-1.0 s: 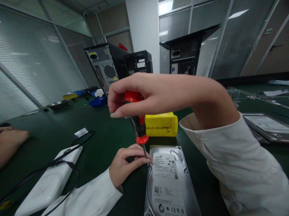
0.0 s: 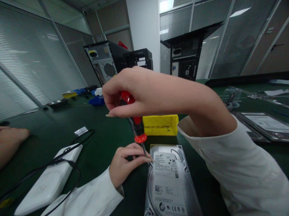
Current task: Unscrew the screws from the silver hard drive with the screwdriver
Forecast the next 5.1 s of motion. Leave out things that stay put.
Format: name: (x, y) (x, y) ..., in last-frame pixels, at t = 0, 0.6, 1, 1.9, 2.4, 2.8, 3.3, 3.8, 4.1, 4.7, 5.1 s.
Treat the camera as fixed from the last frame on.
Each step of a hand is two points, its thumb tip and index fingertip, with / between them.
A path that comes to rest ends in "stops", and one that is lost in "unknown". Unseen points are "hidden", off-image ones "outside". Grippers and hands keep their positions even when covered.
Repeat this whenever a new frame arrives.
red and black screwdriver: (136, 122) (137, 122) (137, 122) (135, 123) (136, 126) (139, 120) (141, 122) (139, 123) (139, 120) (133, 123) (143, 119)
left hand: (150, 159)/(152, 160) (151, 157)/(150, 159) (150, 155)/(150, 156) (148, 152)/(151, 156) (152, 163)/(153, 159) (147, 170)/(149, 161) (145, 176)/(149, 165) (146, 178)/(150, 163) (146, 178)/(150, 163) (146, 176)/(148, 165) (147, 179)/(148, 167)
right hand: (113, 113)/(113, 112) (109, 112)/(116, 112) (111, 110)/(116, 111) (115, 110)/(111, 109) (123, 123)/(116, 115) (134, 126)/(120, 109) (125, 121)/(119, 101) (115, 124)/(127, 105) (110, 107)/(134, 109) (109, 107)/(133, 114) (116, 91)/(149, 101)

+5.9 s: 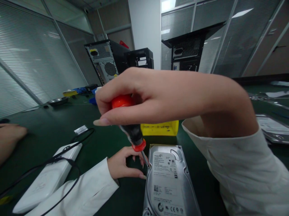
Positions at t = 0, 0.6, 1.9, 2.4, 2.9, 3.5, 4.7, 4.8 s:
red and black screwdriver: (132, 130) (138, 123) (109, 127) (112, 127) (119, 123) (132, 119) (138, 118) (136, 117)
left hand: (145, 179)/(147, 166) (146, 179)/(148, 167) (119, 141)/(126, 121) (132, 139)/(131, 118) (129, 134)/(126, 111) (144, 132)/(139, 114) (144, 129)/(149, 120) (144, 129)/(149, 118)
right hand: (101, 123)/(119, 127) (97, 108)/(132, 107) (176, 178)/(170, 149) (175, 205)/(165, 170) (178, 208)/(167, 167) outside/(171, 171) unknown

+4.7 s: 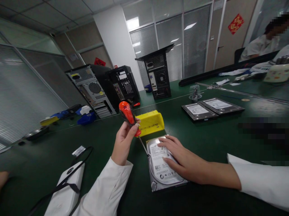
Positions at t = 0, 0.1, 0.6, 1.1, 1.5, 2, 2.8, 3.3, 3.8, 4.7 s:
red and black screwdriver: (131, 119) (130, 120) (131, 120) (127, 123) (126, 123) (128, 121) (126, 122) (127, 121) (127, 122) (125, 123)
left hand: (136, 125)/(138, 119) (136, 125)/(138, 118) (134, 127)/(137, 118) (139, 131)/(135, 124) (131, 128)/(136, 116) (130, 127)/(134, 119) (134, 128)/(131, 121) (135, 128)/(134, 115) (131, 128)/(135, 122) (127, 126)/(136, 119)

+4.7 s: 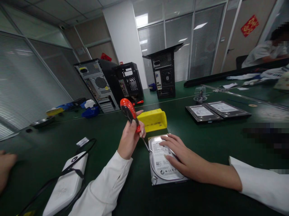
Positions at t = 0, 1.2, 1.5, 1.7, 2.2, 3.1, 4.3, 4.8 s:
red and black screwdriver: (132, 117) (134, 115) (135, 115) (136, 116) (133, 117) (137, 115) stops
left hand: (134, 119)/(142, 114) (135, 118)/(141, 113) (132, 117)/(142, 112) (136, 119)/(143, 115) (139, 123)/(140, 119) (140, 121)/(143, 112) (135, 120)/(140, 116) (135, 120)/(140, 115)

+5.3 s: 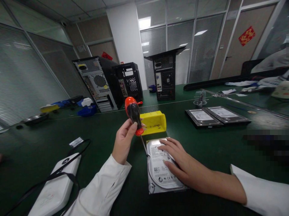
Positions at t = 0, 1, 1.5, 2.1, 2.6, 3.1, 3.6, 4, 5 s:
left hand: (136, 123)/(141, 120) (143, 129)/(140, 119) (140, 126)/(140, 118) (142, 128)/(140, 120) (141, 125)/(143, 117) (144, 127)/(142, 118) (147, 130)/(139, 124) (142, 125)/(143, 116) (140, 124)/(139, 118)

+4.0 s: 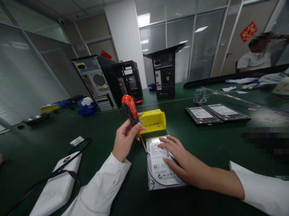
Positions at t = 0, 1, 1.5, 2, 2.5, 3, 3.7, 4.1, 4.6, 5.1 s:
red and black screwdriver: (133, 115) (133, 115) (142, 117) (135, 115) (132, 115) (136, 117) (131, 115) (137, 117) (136, 115) (133, 115)
left hand: (141, 123)/(142, 114) (138, 122)/(138, 116) (147, 131)/(142, 122) (144, 126)/(136, 114) (146, 127)/(137, 116) (151, 133)/(142, 124) (145, 125)/(140, 121) (152, 130)/(144, 125) (150, 128)/(144, 123) (142, 124)/(142, 118)

